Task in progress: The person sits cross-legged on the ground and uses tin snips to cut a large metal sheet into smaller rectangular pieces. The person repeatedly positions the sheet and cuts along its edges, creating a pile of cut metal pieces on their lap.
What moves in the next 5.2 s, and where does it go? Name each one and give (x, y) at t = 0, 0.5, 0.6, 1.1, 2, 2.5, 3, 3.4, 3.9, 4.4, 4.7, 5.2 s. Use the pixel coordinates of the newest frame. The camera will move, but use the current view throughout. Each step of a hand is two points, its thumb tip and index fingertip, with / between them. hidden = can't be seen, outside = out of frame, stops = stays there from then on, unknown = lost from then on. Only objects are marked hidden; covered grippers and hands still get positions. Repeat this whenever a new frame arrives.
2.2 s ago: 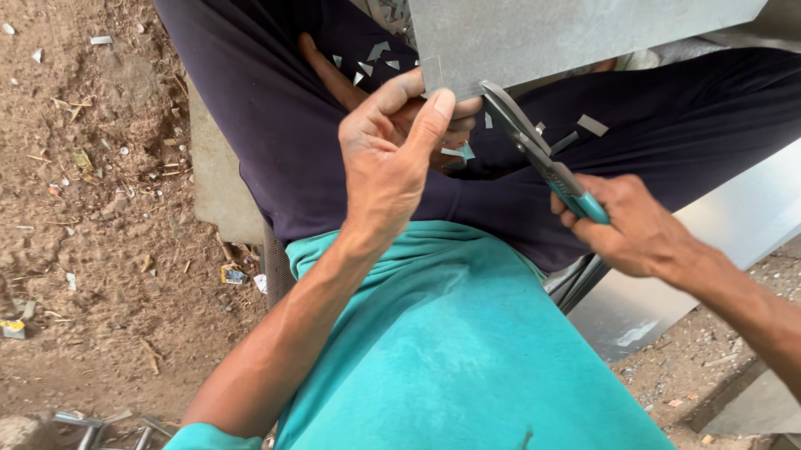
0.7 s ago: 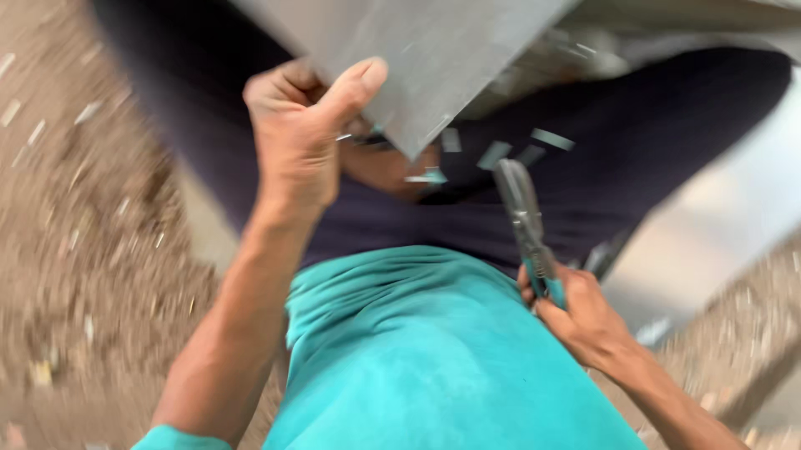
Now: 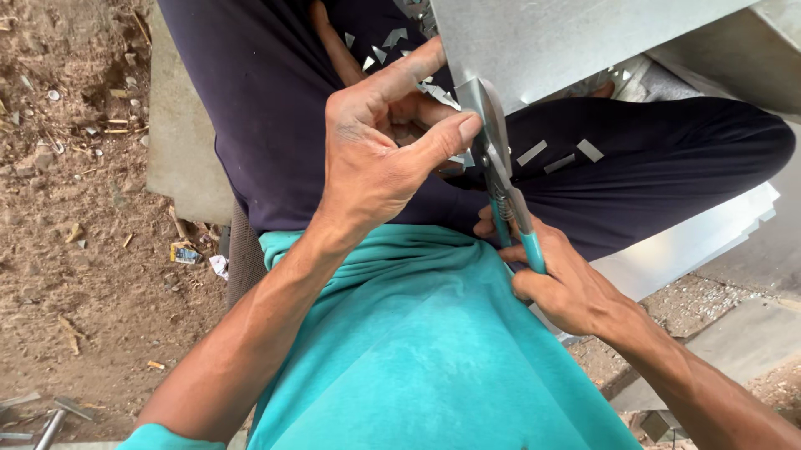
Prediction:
tin snips with teal handles: (503, 188) (519, 177) (521, 199) (558, 224) (541, 239) (504, 234) (506, 246) (483, 240) (490, 229) (503, 237) (545, 248) (491, 183)
rectangular metal sheet: (569, 35) (582, 41) (561, 44) outside outside outside outside (708, 210) (666, 310) (654, 276) stops
rectangular metal sheet: hidden hidden hidden hidden hidden hidden outside outside outside outside hidden (758, 84)
left hand: (464, 125)/(444, 41) (471, 135)/(488, 54) (470, 111)/(487, 60) (613, 160)/(606, 153) (620, 157)/(601, 133) (673, 48)/(677, 72) outside outside (589, 376)/(602, 347) outside (450, 41)/outside (450, 99)/(450, 55)
right hand: (523, 288)/(486, 209) (534, 263)/(521, 247) (537, 286)/(519, 253) (507, 286)/(500, 233) (536, 290)/(533, 281) (491, 295)/(483, 289) (490, 310)/(481, 304) (470, 303)/(460, 300) (475, 305)/(476, 290) (492, 302)/(485, 297) (514, 303)/(504, 294) (483, 281)/(461, 243)

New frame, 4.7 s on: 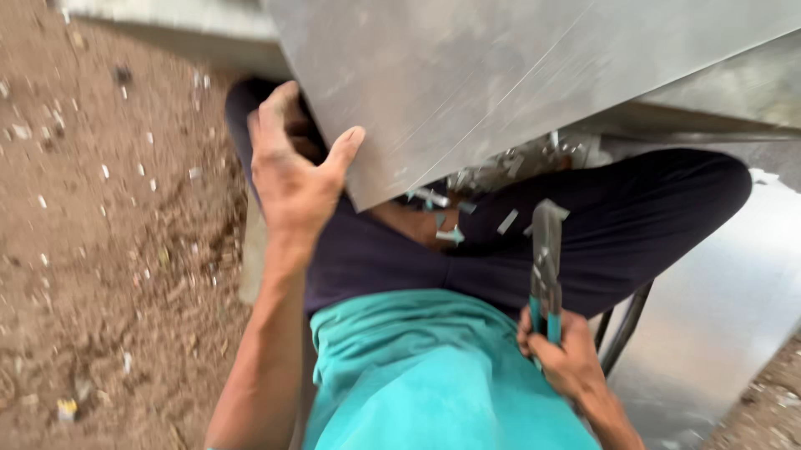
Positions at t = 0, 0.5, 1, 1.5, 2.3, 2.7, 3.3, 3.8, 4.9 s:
tin snips with teal handles: (546, 278) (458, 228) (458, 227) (528, 238) (512, 235) (507, 231) (518, 250) (510, 199) (508, 216)
rectangular metal sheet: (488, 63) (333, 116) (315, 130) (417, 99) (443, 91) (403, 105) (380, 87) (372, 99) (417, 107)
left hand: (361, 138)/(322, 99) (373, 172)/(370, 145) (359, 146)/(357, 156) (464, 169)/(471, 175) (485, 181)/(485, 171) (478, 198)/(480, 189) (428, 147)/(408, 134) (411, 160)/(381, 111) (453, 169)/(429, 130)
right hand: (531, 338)/(521, 332) (471, 313)/(452, 285) (477, 296)/(466, 291) (508, 320)/(495, 277) (490, 298)/(478, 278) (487, 296)/(473, 272) (536, 299)/(533, 299) (545, 281)/(506, 240) (516, 306)/(493, 256)

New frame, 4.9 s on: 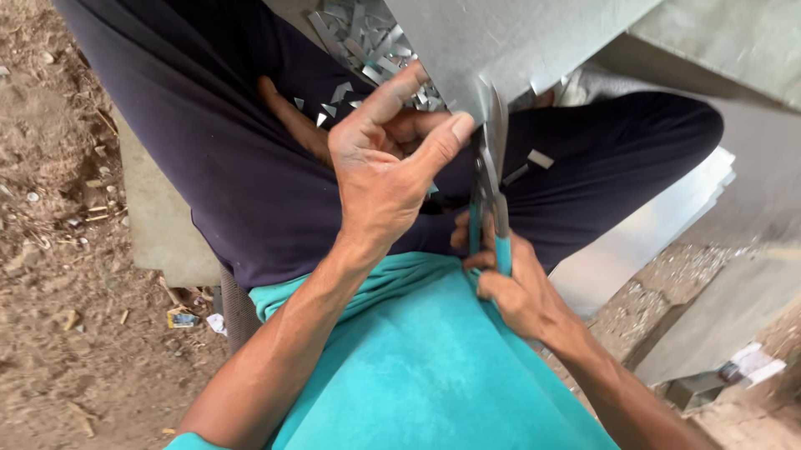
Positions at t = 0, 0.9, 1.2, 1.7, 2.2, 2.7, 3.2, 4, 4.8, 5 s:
tin snips with teal handles: (492, 185) (504, 226) (571, 248) (533, 216) (531, 230) (526, 222) (460, 189) (464, 256) (476, 193) (475, 172)
rectangular metal sheet: (519, 40) (450, 16) outside (433, 8) (435, 33) (447, 42) (530, 114) (651, 58) (617, 254) (617, 254)
left hand: (463, 126)/(436, 62) (428, 105)/(441, 68) (456, 80)/(461, 56) (597, 161)/(584, 153) (592, 161)/(571, 153) (538, 112)/(522, 111) (463, 122)/(453, 96) (636, 100)/(592, 122) (379, 81)/(374, 50) (384, 112)/(377, 81)
right hand: (490, 289)/(464, 226) (490, 298)/(476, 289) (515, 295)/(504, 280) (502, 288)/(490, 253) (508, 294)/(494, 266) (499, 289)/(483, 267) (472, 286)/(448, 249) (462, 281)/(461, 278) (509, 270)/(481, 239) (526, 258)/(474, 209)

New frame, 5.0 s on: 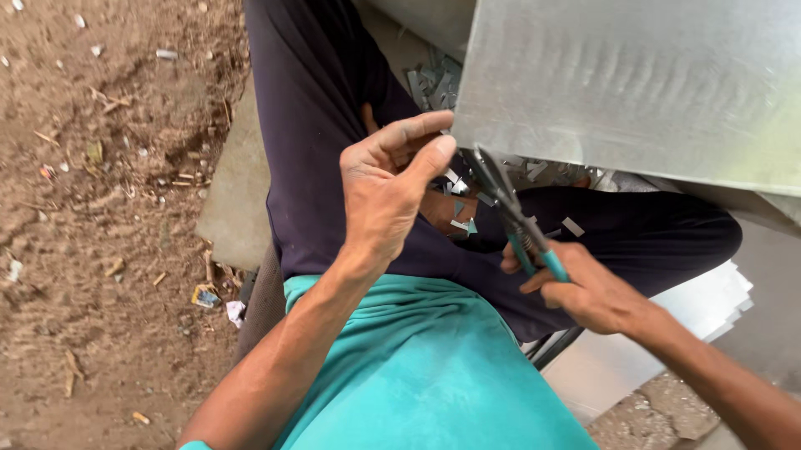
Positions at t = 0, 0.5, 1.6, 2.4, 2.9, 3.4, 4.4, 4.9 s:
tin snips with teal handles: (513, 215) (531, 195) (533, 238) (562, 282) (577, 256) (521, 293) (547, 223) (540, 262)
rectangular metal sheet: (638, 81) (630, 85) (583, 144) (415, 66) (393, 46) (422, 84) (583, 142) (507, 127)
left hand: (447, 145)/(444, 123) (456, 126)/(424, 125) (516, 150)/(521, 136) (592, 166)/(570, 182) (619, 190)/(609, 178) (594, 129)/(581, 127) (527, 171)/(510, 108) (511, 164)/(505, 144)
right hand: (555, 298)/(508, 250) (584, 244)/(581, 245) (542, 312)/(526, 287) (538, 338)/(526, 304) (547, 314)/(534, 294) (528, 352)/(513, 346) (554, 296)/(536, 278) (538, 321)/(529, 319)

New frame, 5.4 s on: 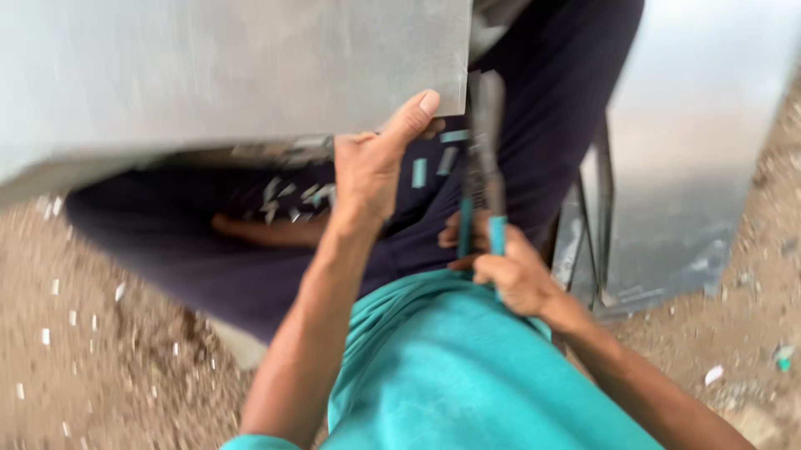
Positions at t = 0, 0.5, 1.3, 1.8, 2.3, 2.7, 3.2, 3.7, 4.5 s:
tin snips with teal handles: (483, 181) (496, 168) (486, 198) (485, 209) (495, 226) (480, 185) (471, 197) (476, 199) (368, 213)
rectangular metal sheet: (225, 69) (246, 62) (143, 58) outside (567, 0) (777, 31) (673, 126) (647, 114) (647, 114)
left hand: (424, 108)/(423, 99) (470, 106)/(469, 92) (437, 144)/(420, 128) (446, 34)/outside outside outside (629, 227)/(626, 216) outside (209, 237)/(204, 218)
right hand: (483, 266)/(455, 225) (490, 249)/(472, 227) (514, 265)/(508, 259) (507, 273)/(501, 270) (507, 279)/(499, 275) (505, 262)/(507, 230) (491, 262)/(491, 259) (500, 258)/(490, 256) (430, 266)/(406, 245)

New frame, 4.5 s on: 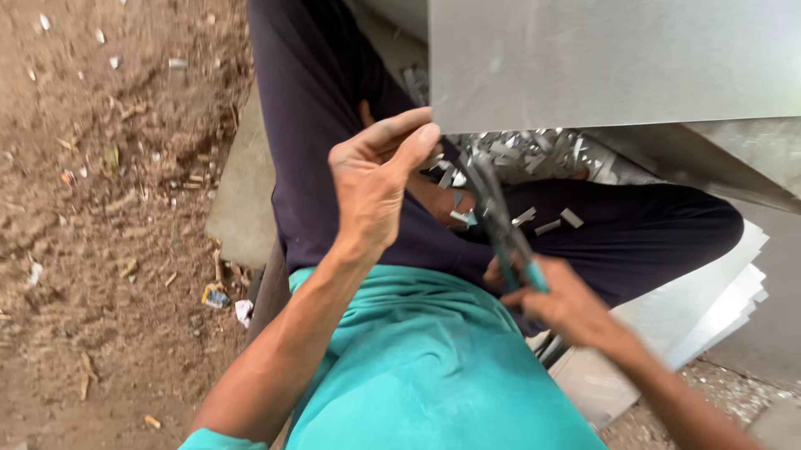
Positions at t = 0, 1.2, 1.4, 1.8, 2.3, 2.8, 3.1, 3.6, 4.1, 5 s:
tin snips with teal handles: (501, 228) (574, 259) (562, 250) (522, 234) (521, 245) (580, 247) (585, 249) (561, 280) (522, 214) (525, 213)
rectangular metal sheet: (613, 60) (589, 90) (608, 109) (599, 123) (585, 121) (466, 43) (469, 49) (542, 102) (601, 82) (596, 101)
left hand: (427, 138)/(425, 120) (583, 107)/(585, 134) (547, 127)/(546, 119) (532, 144)/(529, 144) (570, 31)/(526, 92) (640, 179)/(623, 166) (652, 176)/(631, 163) (550, 94)/(532, 90) (501, 141)/(498, 138) (509, 152)/(501, 155)
right hand: (529, 304)/(499, 272) (565, 321)/(555, 318) (555, 316)/(538, 288) (509, 303)/(496, 279) (517, 309)/(504, 294) (546, 303)/(533, 275) (556, 304)/(541, 291) (561, 345)/(534, 301) (533, 308)/(501, 243) (539, 272)/(530, 266)

